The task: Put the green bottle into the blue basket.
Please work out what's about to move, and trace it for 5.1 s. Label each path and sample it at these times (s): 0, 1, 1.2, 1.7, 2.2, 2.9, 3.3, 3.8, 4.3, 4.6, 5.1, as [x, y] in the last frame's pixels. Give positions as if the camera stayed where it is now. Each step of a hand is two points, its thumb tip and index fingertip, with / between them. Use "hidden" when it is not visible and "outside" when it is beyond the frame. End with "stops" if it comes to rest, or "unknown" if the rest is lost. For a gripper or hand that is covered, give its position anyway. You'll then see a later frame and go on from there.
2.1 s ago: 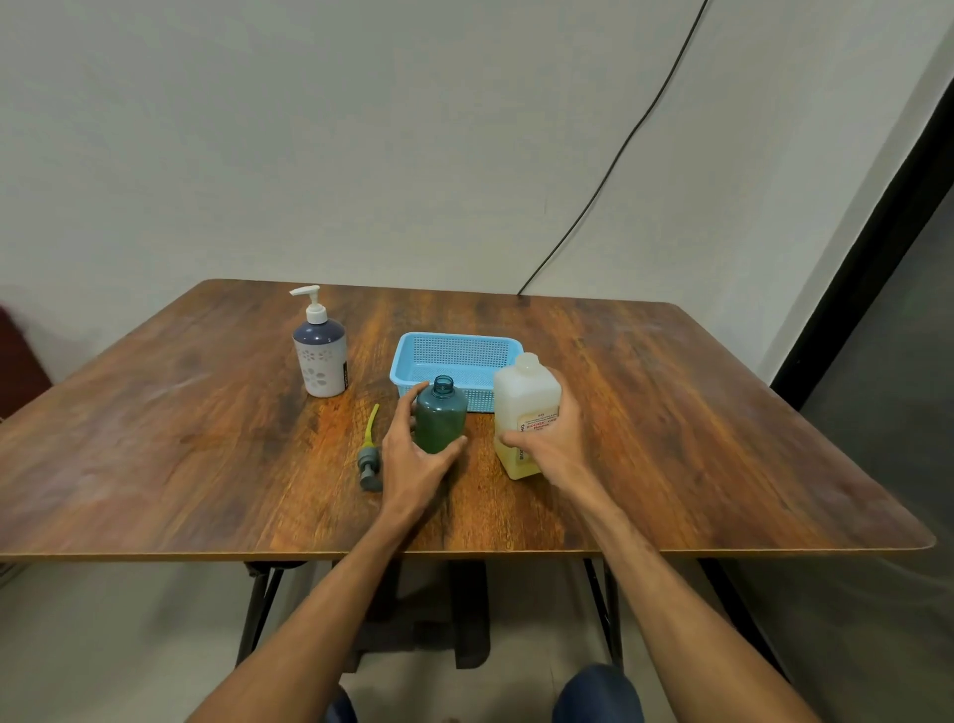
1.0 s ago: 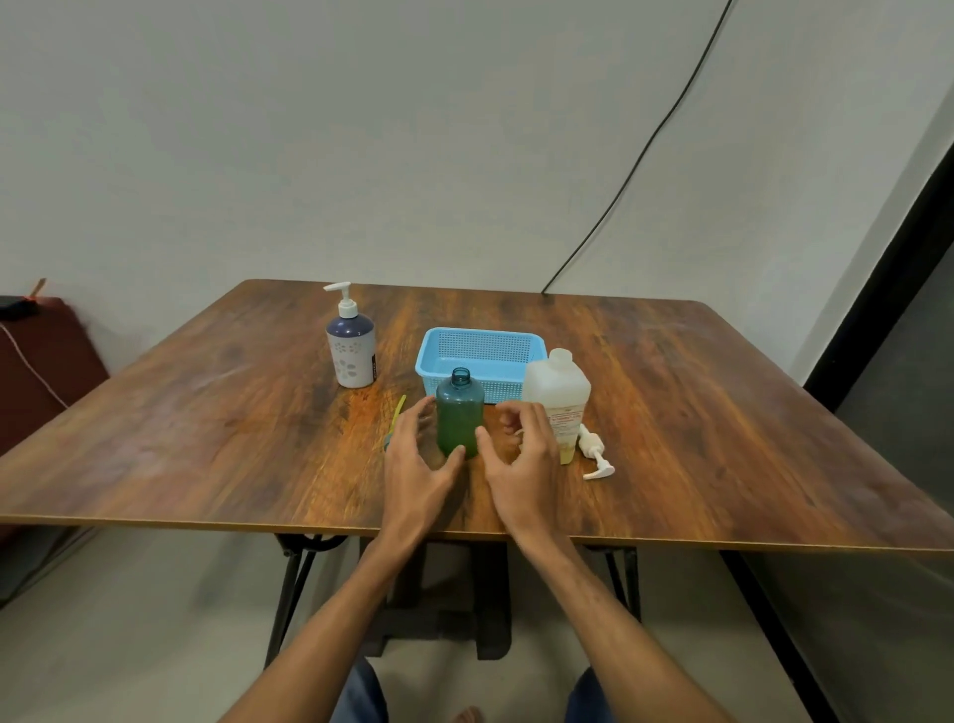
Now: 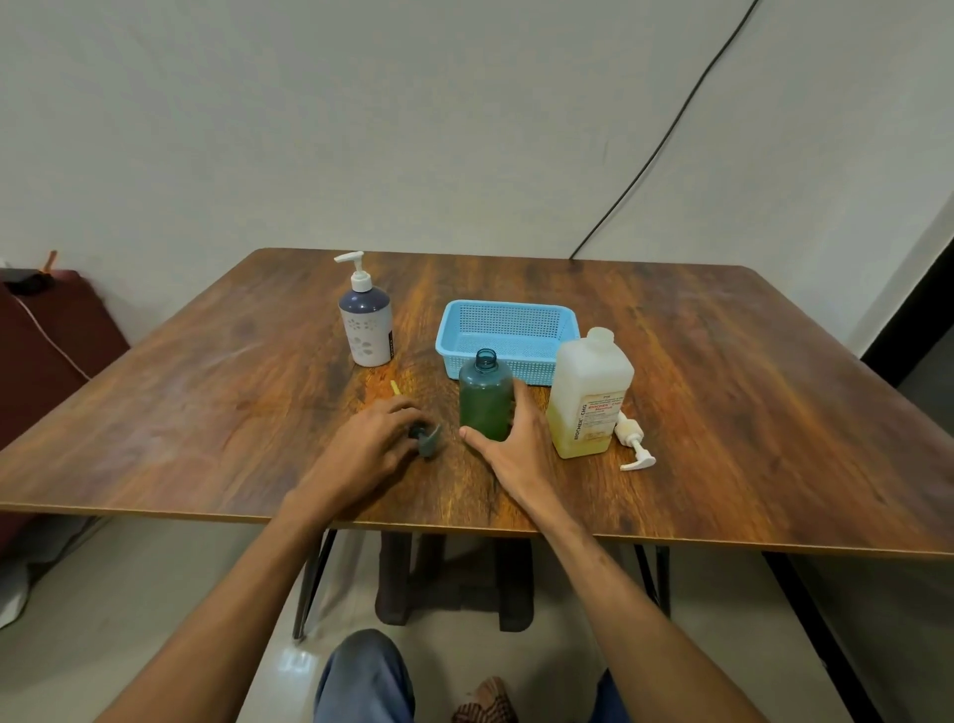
dark green pump with yellow tube: [420, 432] [446, 248] [458, 269] [483, 337] [487, 340] stops
left hand: [416, 436]/[432, 417] [445, 241]/[448, 224] [461, 260]/[461, 252] [499, 330]/[480, 318] [491, 351]/[494, 338] [481, 357]/[488, 332] [493, 358]/[494, 337] [478, 364]/[483, 332] [481, 356]/[492, 330] [493, 355]/[488, 336] [490, 361]/[485, 338]

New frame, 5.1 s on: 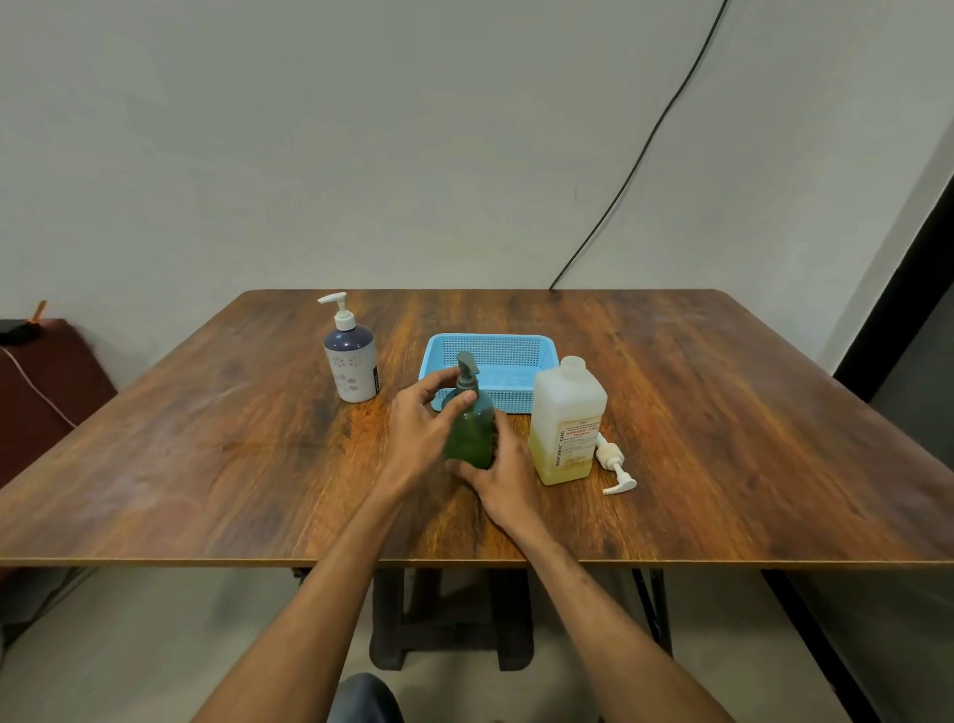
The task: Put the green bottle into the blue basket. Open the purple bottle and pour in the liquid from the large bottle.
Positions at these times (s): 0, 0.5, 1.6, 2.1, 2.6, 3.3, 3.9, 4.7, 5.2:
green bottle: [470, 431] [469, 430] [456, 426] [432, 343] [456, 344] [457, 354] stops
dark green pump with yellow tube: [467, 377] [465, 375] [456, 370] [429, 286] [456, 296] [455, 317] stops
purple bottle with white label: [352, 364] [352, 364] [352, 364] [352, 364] [352, 364] [352, 364] [352, 364] [351, 362] [373, 371]
white pump with tube: [344, 318] [344, 318] [344, 318] [344, 318] [344, 318] [344, 318] [344, 318] [344, 318] [366, 323]
left hand: [469, 392]/[464, 370] [474, 389]/[469, 371] [479, 433]/[447, 374] [456, 348]/[422, 301] [477, 349]/[447, 312] [477, 370]/[453, 328] [416, 379]/[397, 357] [375, 363]/[321, 333] [397, 373]/[354, 342]
right hand: [445, 459]/[480, 401] [444, 458]/[481, 401] [449, 476]/[481, 416] [450, 463]/[484, 407] [451, 461]/[479, 408] [452, 460]/[477, 408] [455, 464]/[474, 418] stops

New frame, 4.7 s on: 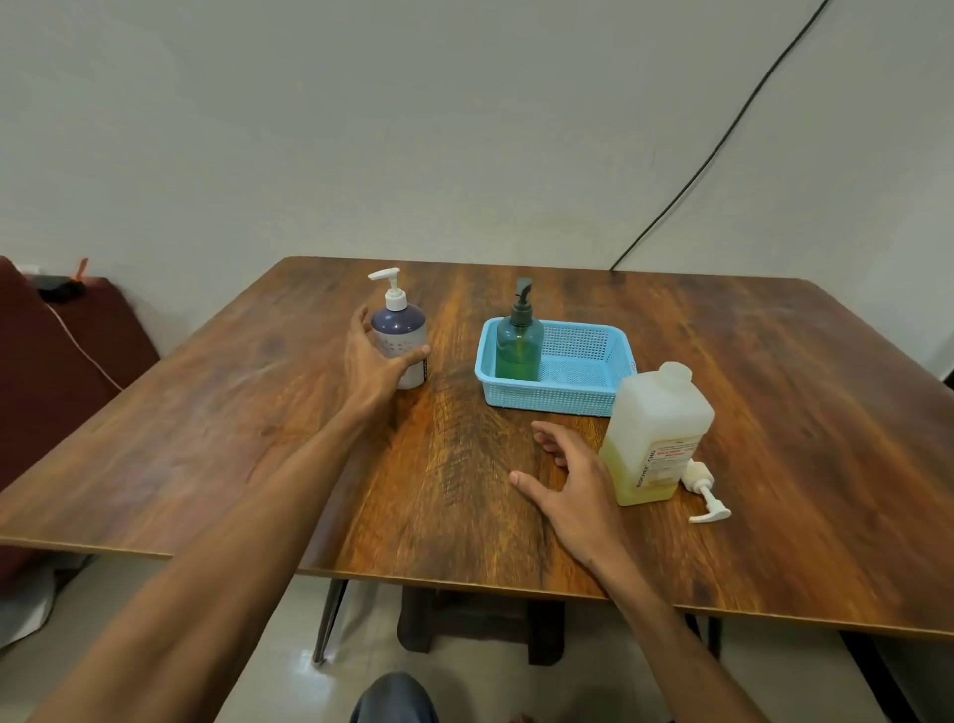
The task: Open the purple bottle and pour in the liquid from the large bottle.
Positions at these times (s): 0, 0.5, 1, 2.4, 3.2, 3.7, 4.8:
purple bottle with white label: [400, 346] [426, 360] [497, 428] [515, 445] stops
white pump with tube: [395, 297] [422, 305] [495, 365] [519, 386] [519, 387] [519, 380] [400, 356]
left hand: [427, 349]/[368, 312] [453, 364]/[406, 325] [528, 442]/[482, 384] [526, 391]/[527, 368] [545, 400]/[524, 363] [543, 387]/[514, 371] [417, 356]/[393, 339]
right hand: [513, 472]/[533, 420] [511, 473]/[532, 421] [494, 487]/[540, 411] [499, 471]/[540, 400] stops

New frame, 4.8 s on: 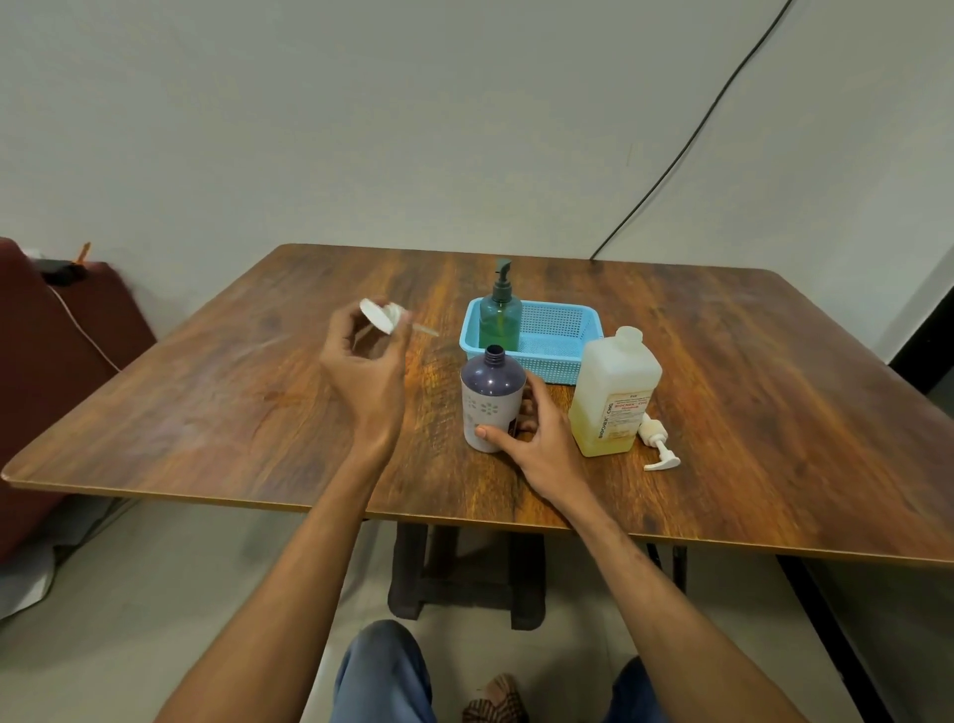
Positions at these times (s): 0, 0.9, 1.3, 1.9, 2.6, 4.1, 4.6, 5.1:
large translucent bottle: [614, 394] [614, 394] [614, 394] [614, 390] [596, 358] [608, 329] stops
purple bottle with white label: [492, 401] [492, 399] [493, 395] [521, 390] [510, 384] stops
white pump with tube: [392, 318] [431, 423] stops
left hand: [406, 318]/[386, 304] [469, 435]/[443, 390] [532, 421]/[476, 353] [555, 407]/[502, 350] [541, 402]/[488, 345] stops
right hand: [478, 425]/[513, 367] [472, 433]/[525, 364] [534, 440]/[559, 400] [572, 406]/[641, 361] [585, 393]/[602, 325] [594, 370]/[584, 298] [599, 369]/[584, 300] [604, 367]/[586, 299]

